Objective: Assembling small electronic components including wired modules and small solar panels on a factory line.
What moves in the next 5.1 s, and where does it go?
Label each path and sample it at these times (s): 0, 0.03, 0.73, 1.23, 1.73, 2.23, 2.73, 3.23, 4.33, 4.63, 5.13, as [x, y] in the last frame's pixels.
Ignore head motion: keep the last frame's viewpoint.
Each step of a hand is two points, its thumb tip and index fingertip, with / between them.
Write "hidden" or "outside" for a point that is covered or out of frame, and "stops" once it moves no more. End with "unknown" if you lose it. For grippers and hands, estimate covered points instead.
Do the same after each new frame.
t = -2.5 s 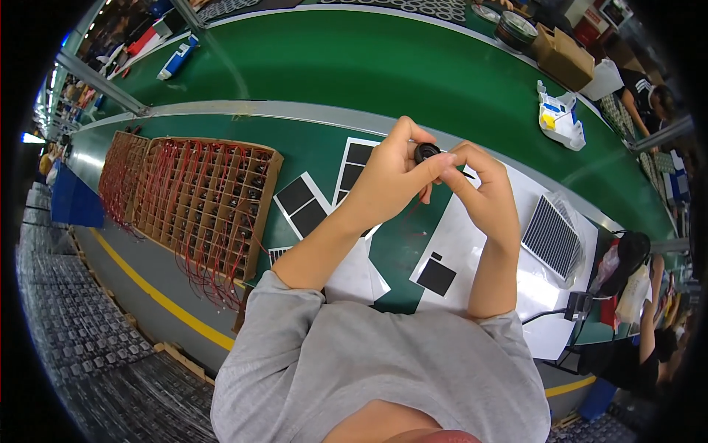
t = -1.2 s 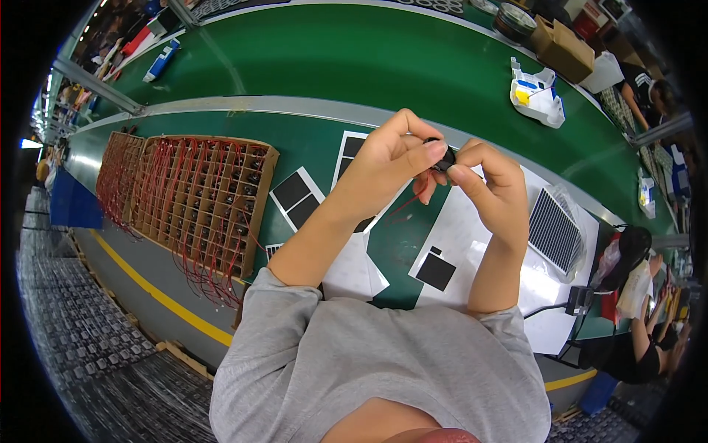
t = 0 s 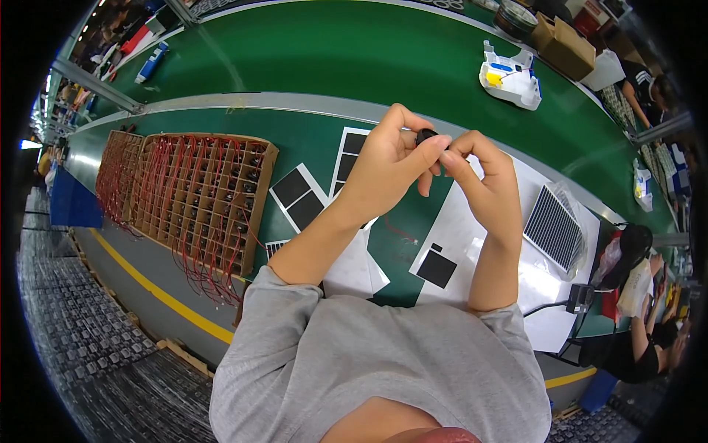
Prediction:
round black speaker with red wire: [428, 140] [427, 139] [422, 134] [435, 146] [428, 142] [439, 158] [435, 144] [445, 156] [449, 179] [450, 176] [429, 171]
thin black foam strip: hidden hidden hidden hidden [454, 157] [453, 174] [458, 172] [461, 170] hidden hidden hidden
left hand: [442, 140]/[431, 133] [441, 139]/[429, 133] [438, 135]/[430, 129] [429, 125]/[439, 135] [443, 147]/[427, 125] [452, 186]/[433, 139] [447, 175]/[424, 122] [450, 177]/[439, 141] [441, 189]/[437, 121] [438, 176]/[431, 91] [431, 137]/[442, 110]
right hand: [445, 158]/[450, 161] [444, 158]/[450, 161] [438, 153]/[446, 156] [439, 161]/[450, 163] [441, 163]/[451, 160] [452, 178]/[460, 173] [457, 184]/[464, 178] [461, 173]/[466, 173] [445, 197]/[453, 136] [433, 204]/[444, 149] [409, 193]/[433, 147]

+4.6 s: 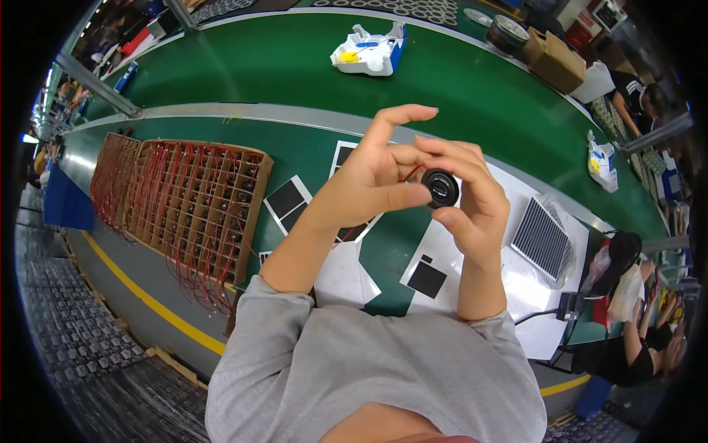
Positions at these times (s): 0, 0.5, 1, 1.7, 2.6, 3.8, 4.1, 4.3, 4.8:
round black speaker with red wire: [439, 188] [419, 184] [418, 182] [423, 165] [417, 160] [298, 105] [261, 107] [258, 106] [250, 103]
left hand: [428, 188]/[422, 109] [422, 152]/[433, 126] [422, 156]/[429, 139] [422, 153]/[430, 131] [434, 160]/[433, 133] [324, 103]/[312, 85] [294, 88]/[286, 85] [253, 78]/[251, 79] [270, 104]/[260, 80]
right hand: [423, 215]/[434, 163] [400, 205]/[424, 161] [399, 203]/[420, 160] [414, 184]/[432, 153] [413, 178]/[427, 155] [438, 172]/[445, 176] [448, 177]/[457, 180] [438, 164]/[441, 145] [391, 180]/[388, 163]

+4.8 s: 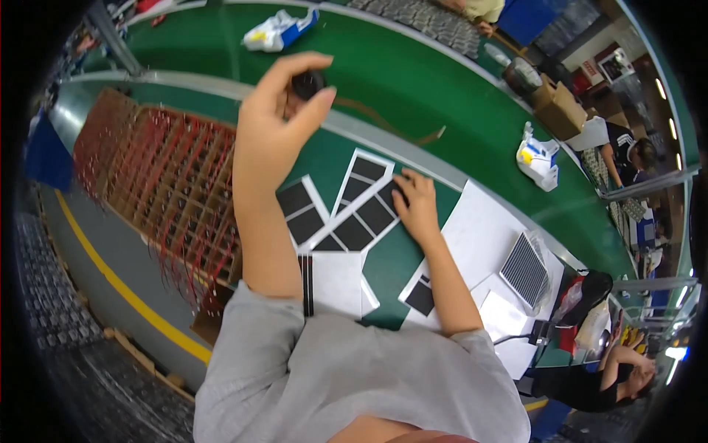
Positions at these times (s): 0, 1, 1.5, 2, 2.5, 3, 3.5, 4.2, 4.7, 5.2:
round black speaker with red wire: [308, 84] [297, 78] [317, 85] [330, 86] [320, 86] [309, 92] [357, 109] [461, 187] [456, 194] [457, 194]
small black adhesive pad: [427, 280] hidden hidden hidden hidden hidden hidden hidden [484, 208] [481, 211]
left hand: [332, 93]/[325, 62] [314, 87]/[308, 53] [329, 100]/[327, 65] [337, 93]/[336, 68] [322, 95]/[325, 63] [306, 85]/[324, 67] [355, 87]/[380, 93] [456, 166]/[458, 166] [461, 169]/[463, 178] [463, 174]/[461, 177]
right hand: [398, 192]/[398, 176] [419, 292]/[424, 276] [417, 287]/[423, 277] [417, 284]/[425, 276] [422, 283]/[425, 279] [420, 275]/[421, 268] [445, 231]/[454, 226] [465, 209]/[472, 204] [470, 210]/[473, 206] [463, 211]/[468, 208]

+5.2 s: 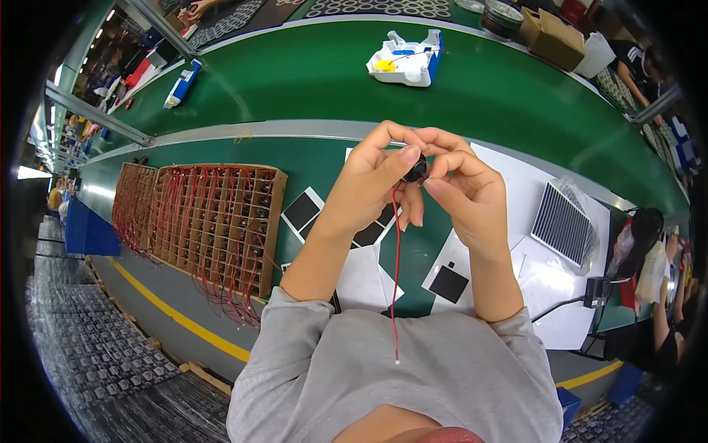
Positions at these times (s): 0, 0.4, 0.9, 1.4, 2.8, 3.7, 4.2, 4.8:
round black speaker with red wire: [415, 167] [401, 149] [423, 153] [416, 142] [409, 142] [420, 164] [425, 165] [432, 165]
left hand: [410, 145]/[418, 148] [398, 138]/[403, 129] [425, 150]/[421, 140] [419, 143]/[414, 136] [409, 124]/[415, 129] [416, 144]/[422, 145] [440, 155]/[439, 150] [425, 147]/[438, 144]
right hand: [427, 182]/[432, 179] [432, 174]/[433, 168] [445, 162]/[451, 162] [442, 157]/[447, 157] [451, 156]/[457, 154] [440, 166]/[434, 162] [461, 158]/[451, 154] [454, 165]/[444, 163]

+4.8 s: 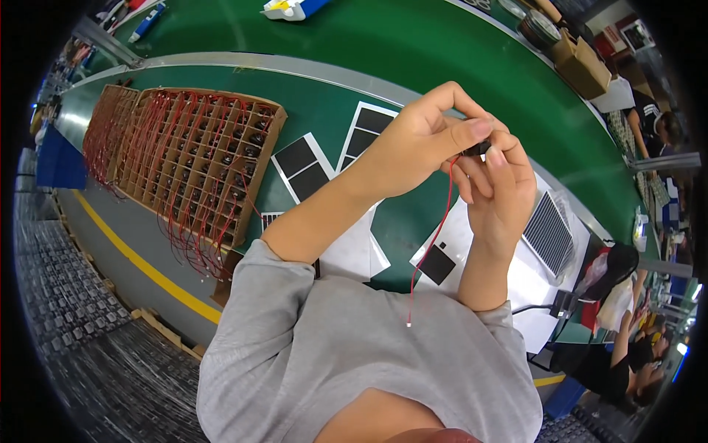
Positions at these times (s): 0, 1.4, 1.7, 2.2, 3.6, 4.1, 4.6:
round black speaker with red wire: [476, 144] [475, 149] [474, 150] [476, 156] [479, 167] [478, 167] [474, 162]
left hand: [479, 123]/[486, 125] [474, 122]/[483, 122] [478, 126]/[483, 125] [479, 127]/[498, 131] [491, 155]/[505, 148] [490, 159]/[504, 146] [485, 127]/[503, 141]
right hand: [498, 150]/[486, 145] [495, 158]/[487, 152] [496, 158]/[487, 151] [498, 160]/[511, 132] [521, 164]/[521, 150] [515, 152]/[515, 147] [528, 154]/[515, 142]

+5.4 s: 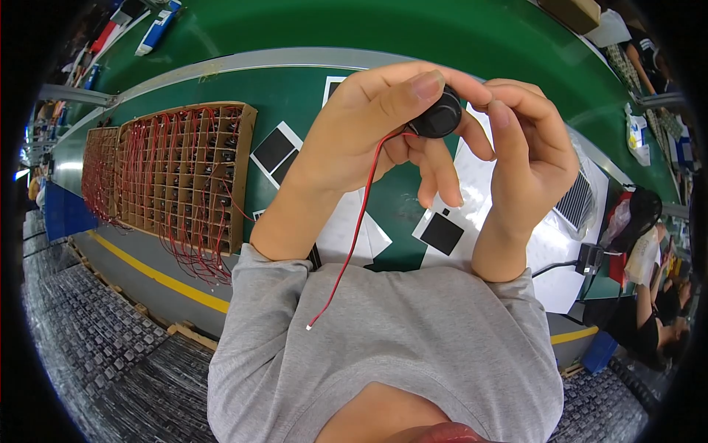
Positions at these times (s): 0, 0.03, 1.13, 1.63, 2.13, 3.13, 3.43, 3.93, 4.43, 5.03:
round black speaker with red wire: [435, 113] [435, 113] [437, 101] [434, 98] [409, 75] [411, 77] [412, 82] [415, 80] [404, 85] [400, 84]
left hand: [420, 53]/[479, 94] [420, 54]/[479, 93] [429, 59]/[471, 86] [419, 51]/[470, 83] [361, 29]/[442, 48] [359, 29]/[445, 50] [369, 30]/[446, 60] [394, 40]/[436, 50] [383, 77]/[430, 43] [332, 49]/[444, 45]
right hand: [488, 106]/[493, 91] [488, 106]/[493, 91] [487, 94]/[480, 82] [488, 96]/[478, 82] [511, 103]/[495, 98] [493, 104]/[484, 103] [481, 109]/[479, 111] [487, 98]/[484, 102] [488, 106]/[481, 109] [473, 131]/[471, 135]

